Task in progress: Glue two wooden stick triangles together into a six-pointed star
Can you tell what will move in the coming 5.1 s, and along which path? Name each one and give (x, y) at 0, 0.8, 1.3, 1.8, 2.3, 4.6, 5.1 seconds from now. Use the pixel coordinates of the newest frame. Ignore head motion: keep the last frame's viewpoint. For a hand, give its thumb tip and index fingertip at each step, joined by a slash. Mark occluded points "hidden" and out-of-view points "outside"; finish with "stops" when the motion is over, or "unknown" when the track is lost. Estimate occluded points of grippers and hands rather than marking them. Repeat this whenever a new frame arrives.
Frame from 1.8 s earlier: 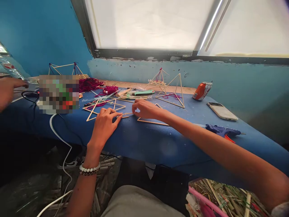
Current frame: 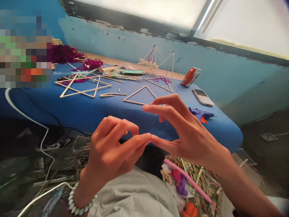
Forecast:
blue hot glue gun: (200, 113) (200, 113) (200, 113) (200, 113) (200, 113) (186, 100) (189, 102)
left hand: (145, 137)/(150, 138) (124, 137)/(126, 145) (94, 129)/(94, 137) (82, 128)/(85, 134) (82, 128)/(86, 134) unknown
right hand: (149, 136)/(140, 111) (146, 144)/(141, 117) (150, 142)/(146, 132) (150, 144)/(161, 148) (147, 145)/(164, 147) (193, 105)/(189, 97) (177, 127)/(181, 140)

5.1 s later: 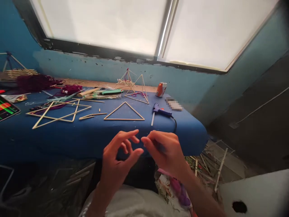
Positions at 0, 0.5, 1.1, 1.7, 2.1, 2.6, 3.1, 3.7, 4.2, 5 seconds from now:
left hand: (137, 147)/(136, 137) (136, 164)/(139, 160) (136, 166)/(136, 168) (136, 169)/(136, 171) (135, 144)/(136, 141) (155, 158)/(157, 158) (157, 169)/(168, 165) (154, 175)/(170, 170) (143, 157)/(141, 141) (131, 148)/(134, 155)
right hand: (146, 137)/(152, 148) (131, 159)/(142, 172) (132, 162)/(143, 177) (134, 163)/(141, 177) (148, 131)/(142, 132) (158, 121)/(144, 120) (153, 139)/(160, 125) (154, 139)/(161, 126) (141, 147)/(152, 133) (135, 152)/(148, 145)

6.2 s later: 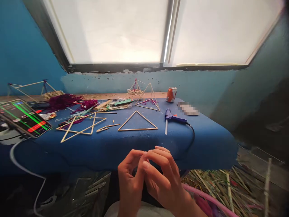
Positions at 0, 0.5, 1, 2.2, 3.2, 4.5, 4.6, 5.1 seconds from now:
left hand: (147, 156)/(149, 160) (138, 163)/(142, 161) (136, 166)/(137, 171) (148, 175)/(144, 167) (98, 141)/(105, 146) (101, 128)/(101, 129) stops
right hand: (150, 165)/(141, 166) (146, 169)/(137, 162) (141, 174)/(137, 164) unknown

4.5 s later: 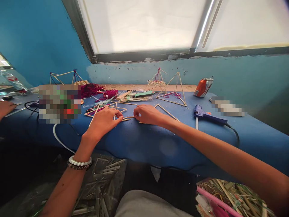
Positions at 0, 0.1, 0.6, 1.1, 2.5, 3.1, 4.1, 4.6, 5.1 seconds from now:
thin wooden stick: (128, 118) (129, 118) (128, 116) (128, 117) (127, 112) stops

